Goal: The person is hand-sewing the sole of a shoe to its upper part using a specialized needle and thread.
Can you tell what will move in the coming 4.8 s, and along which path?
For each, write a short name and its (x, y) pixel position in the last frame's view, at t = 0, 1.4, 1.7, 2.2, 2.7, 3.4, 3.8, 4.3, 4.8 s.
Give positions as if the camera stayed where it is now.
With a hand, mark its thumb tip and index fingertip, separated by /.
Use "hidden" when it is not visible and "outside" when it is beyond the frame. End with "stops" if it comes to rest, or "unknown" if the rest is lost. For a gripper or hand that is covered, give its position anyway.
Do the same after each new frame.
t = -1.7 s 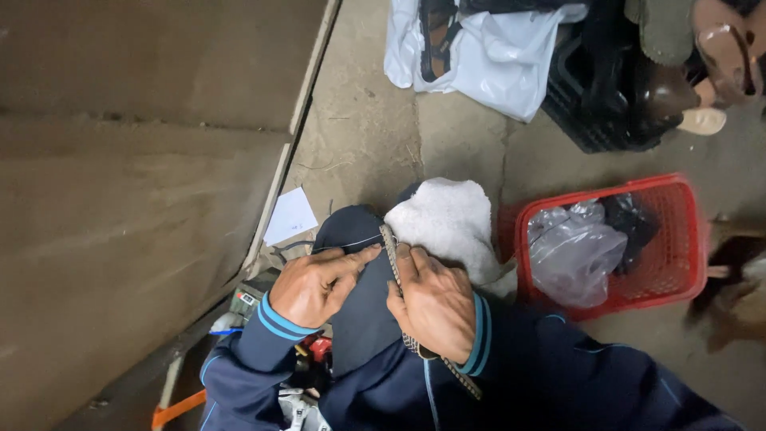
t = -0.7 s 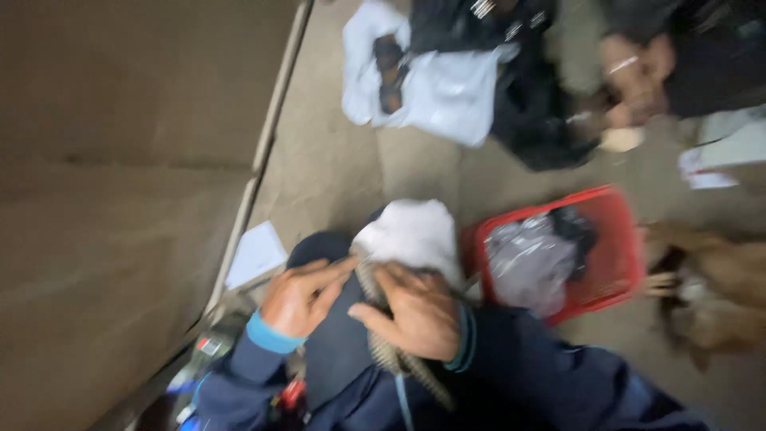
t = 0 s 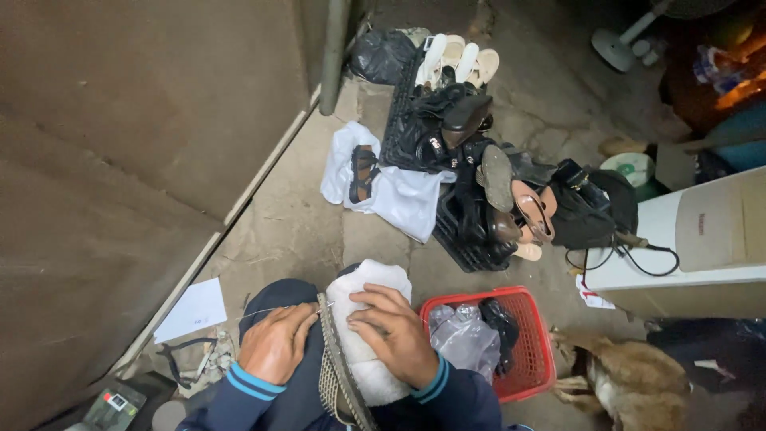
tan woven-strap sandal: (339, 369) (351, 369) (351, 369) (351, 369) (353, 372) (367, 364) (368, 362) (357, 370) (358, 367)
sewing awl: (316, 309) (280, 326) (267, 344) (302, 318) (314, 355) (334, 313) (343, 311) (220, 376) (315, 329)
white thread: (269, 310) (308, 317) (301, 325) (300, 299) (315, 299) (315, 301) (326, 302) (291, 330) (310, 310)
left hand: (313, 321)/(317, 309) (312, 327)/(274, 334) (299, 341)/(259, 349) (311, 325)/(310, 314) (322, 355)/(320, 350) (324, 317)/(326, 317) (339, 311)/(335, 315) (229, 379)/(234, 388) (309, 326)/(310, 299)
right hand: (353, 325)/(349, 321) (360, 297)/(350, 284) (368, 326)/(359, 323) (378, 317)/(378, 324) (339, 337)/(343, 300) (367, 328)/(365, 310) (367, 326)/(365, 311) (356, 326)/(361, 332) (388, 298)/(390, 278)

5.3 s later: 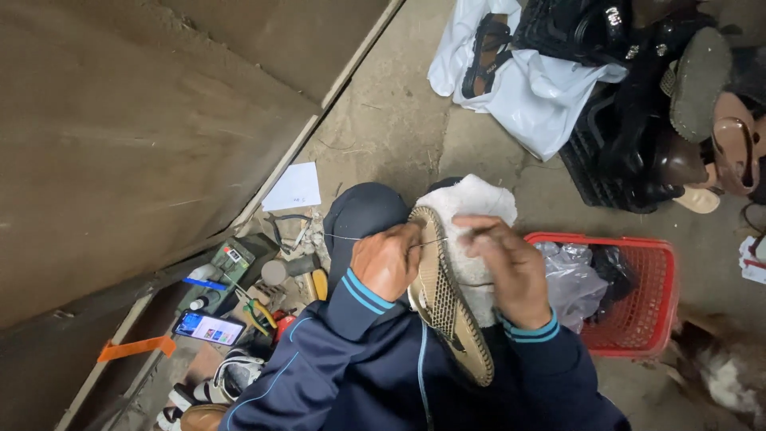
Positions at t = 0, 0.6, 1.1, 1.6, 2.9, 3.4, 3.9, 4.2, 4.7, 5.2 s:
tan woven-strap sandal: (445, 296) (450, 299) (459, 297) (476, 298) (439, 282) (438, 278) (435, 281) (442, 301) (433, 303) (436, 305)
sewing awl: (424, 244) (428, 242) (408, 243) (461, 249) (413, 239) (424, 233) (430, 231) (423, 230) (415, 233) (422, 235)
white thread: (353, 238) (354, 235) (408, 225) (408, 225) (408, 225) (408, 225) (424, 246) (433, 259) (449, 280) (445, 233)
left hand: (417, 245)/(416, 250) (418, 241)/(416, 248) (400, 258)/(413, 241) (444, 269)/(457, 255) (385, 258)/(412, 240) (401, 248)/(426, 230) (411, 240)/(434, 236) (408, 237)/(424, 234) (407, 236)/(408, 243) (420, 239)/(411, 247)
right hand: (486, 239)/(474, 257) (487, 249)/(484, 279) (463, 281)/(472, 257) (475, 269)/(483, 244) (432, 266)/(440, 237) (433, 264)/(443, 234) (431, 262)/(443, 236) (431, 272)/(443, 249) (448, 247)/(448, 241) (450, 238)/(440, 229)

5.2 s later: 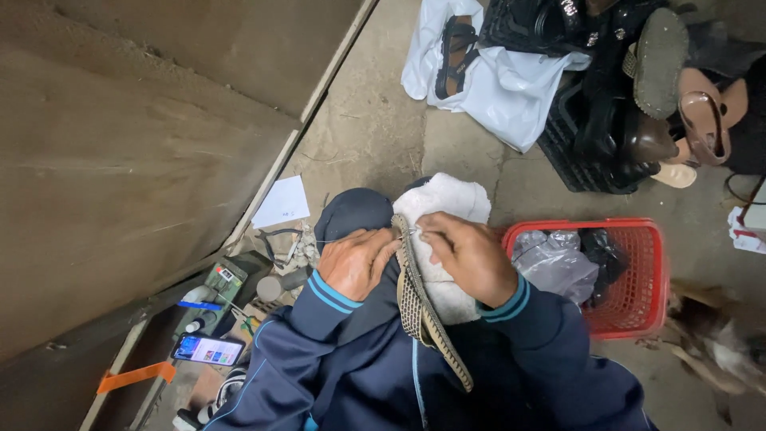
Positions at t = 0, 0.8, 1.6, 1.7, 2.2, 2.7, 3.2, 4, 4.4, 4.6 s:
tan woven-strap sandal: (419, 303) (423, 304) (427, 297) (428, 298) (424, 300) (434, 301) (438, 301) (421, 303) stops
sewing awl: (400, 236) (327, 257) (387, 244) (391, 245) (396, 276) (404, 247) (403, 244) (332, 252) (385, 251) (390, 250)
white thread: (419, 231) (373, 238) (381, 224) (381, 226) (365, 239) (394, 231) (403, 223) (370, 241) (343, 247) (344, 244)
left hand: (397, 240)/(391, 249) (361, 261)/(320, 275) (384, 253)/(383, 239) (385, 251)/(386, 236) (400, 265)/(387, 285) (395, 252)/(389, 252) (408, 250)/(403, 244) (341, 254)/(340, 237) (382, 257)/(392, 245) (388, 257)/(400, 247)
right hand: (428, 236)/(417, 229) (433, 235)/(425, 214) (431, 258)/(443, 254) (418, 265)/(433, 245) (414, 256)/(423, 249) (428, 258)/(439, 253) (430, 256)/(442, 252) (500, 231)/(517, 220) (431, 251)/(433, 257) (459, 246)/(452, 263)

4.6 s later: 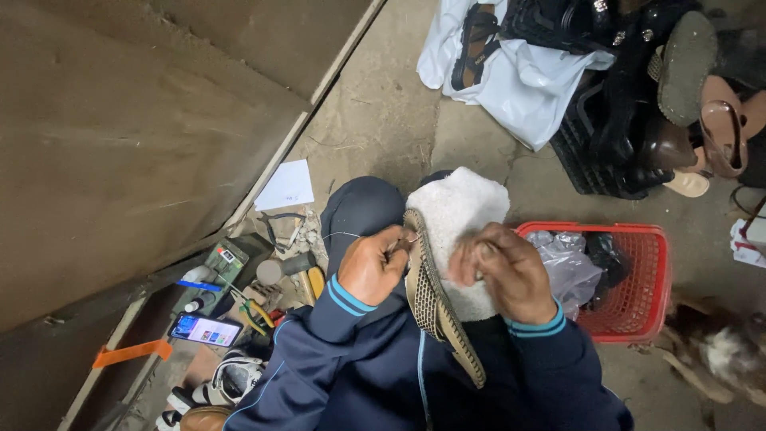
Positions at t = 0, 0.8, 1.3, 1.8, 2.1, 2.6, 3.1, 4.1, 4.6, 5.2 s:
tan woven-strap sandal: (433, 298) (435, 297) (468, 293) (471, 285) (472, 283) (466, 284) (461, 288) (442, 270) (415, 289) (420, 292)
sewing awl: (402, 243) (391, 244) (428, 258) (457, 243) (463, 236) (457, 234) (447, 240) (438, 228) (400, 226) (406, 231)
white thread: (357, 235) (395, 239) (354, 248) (354, 248) (354, 248) (354, 248) (354, 248) (354, 248) (354, 248) (426, 228)
left hand: (400, 250)/(412, 241) (392, 256)/(399, 230) (418, 274)/(428, 251) (442, 267)/(451, 256) (446, 261)/(455, 252) (444, 256)/(454, 248) (432, 258)/(440, 261) (427, 243)/(442, 237) (390, 229)/(397, 228) (403, 236)/(392, 243)
right hand: (477, 244)/(467, 261) (430, 292)/(444, 255) (482, 282)/(485, 256) (468, 261)/(481, 250) (467, 258)/(484, 255) (462, 258)/(478, 253) (457, 259)/(473, 256) (435, 253)/(453, 248) (451, 218)/(458, 199) (445, 244)/(434, 233)

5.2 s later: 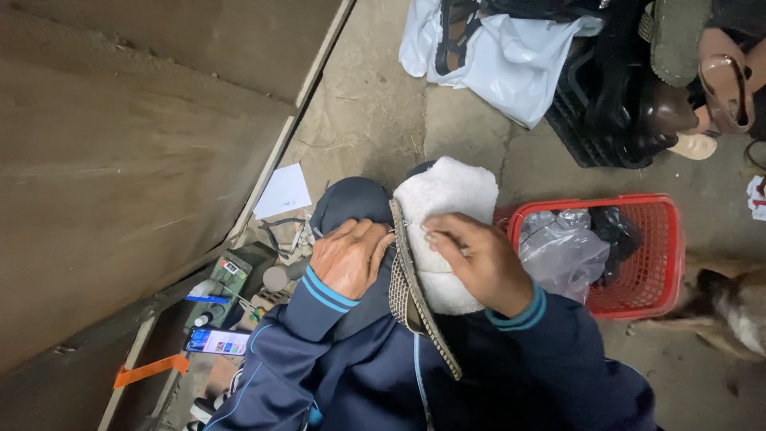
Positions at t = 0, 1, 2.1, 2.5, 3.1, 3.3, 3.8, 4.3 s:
tan woven-strap sandal: (414, 291) (418, 291) (415, 291) (424, 289) (449, 289) (447, 288) (425, 292) (425, 292)
sewing awl: (394, 230) (386, 235) (380, 254) (398, 294) (414, 244) (419, 241) (276, 261) (388, 248)
white thread: (413, 225) (402, 228) (377, 231) (357, 253) (403, 218) (411, 220) (351, 239) (383, 233)
left hand: (390, 236)/(381, 244) (400, 249)/(378, 245) (376, 252)/(377, 243) (397, 267)/(387, 291) (410, 233)/(402, 237) (409, 232)/(408, 233) (272, 269)/(280, 283) (382, 248)/(389, 225)
right hand: (432, 240)/(420, 231) (431, 244)/(420, 204) (402, 262)/(410, 212) (420, 253)/(412, 213) (448, 253)/(438, 214) (446, 251)/(438, 213) (450, 236)/(449, 230) (436, 240)/(433, 215)

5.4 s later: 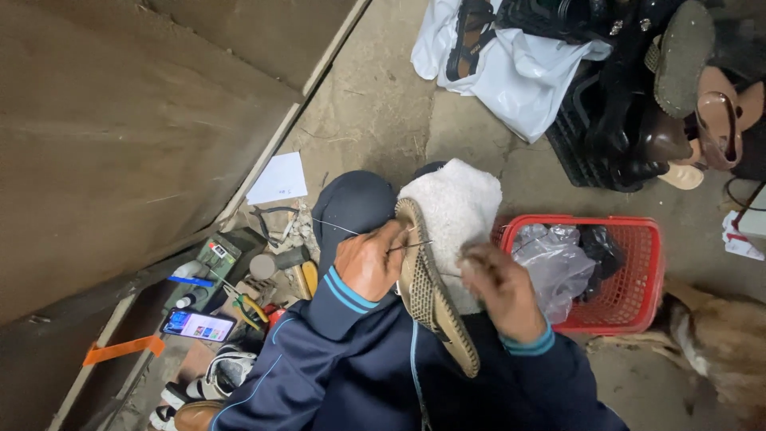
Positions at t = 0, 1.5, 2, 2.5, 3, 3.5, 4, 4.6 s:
tan woven-strap sandal: (430, 289) (474, 267) (473, 267) (475, 264) (468, 263) (467, 264) (465, 266) (464, 296)
sewing awl: (409, 247) (440, 234) (443, 232) (444, 229) (444, 227) (445, 229) (447, 229) (454, 248)
white thread: (341, 227) (363, 227) stops
left hand: (397, 242)/(395, 248) (418, 259)/(430, 237) (420, 256)/(430, 235) (422, 249)/(434, 229) (421, 249)/(432, 242) (424, 253)/(439, 242) (426, 250)/(440, 247) (429, 269)/(442, 264)
right hand: (457, 266)/(456, 258) (536, 277)/(521, 267) (531, 284)/(520, 261) (529, 263)/(511, 246) (472, 253)/(486, 232) (467, 254)/(477, 237) (471, 253)/(479, 236) (469, 280)/(480, 275)

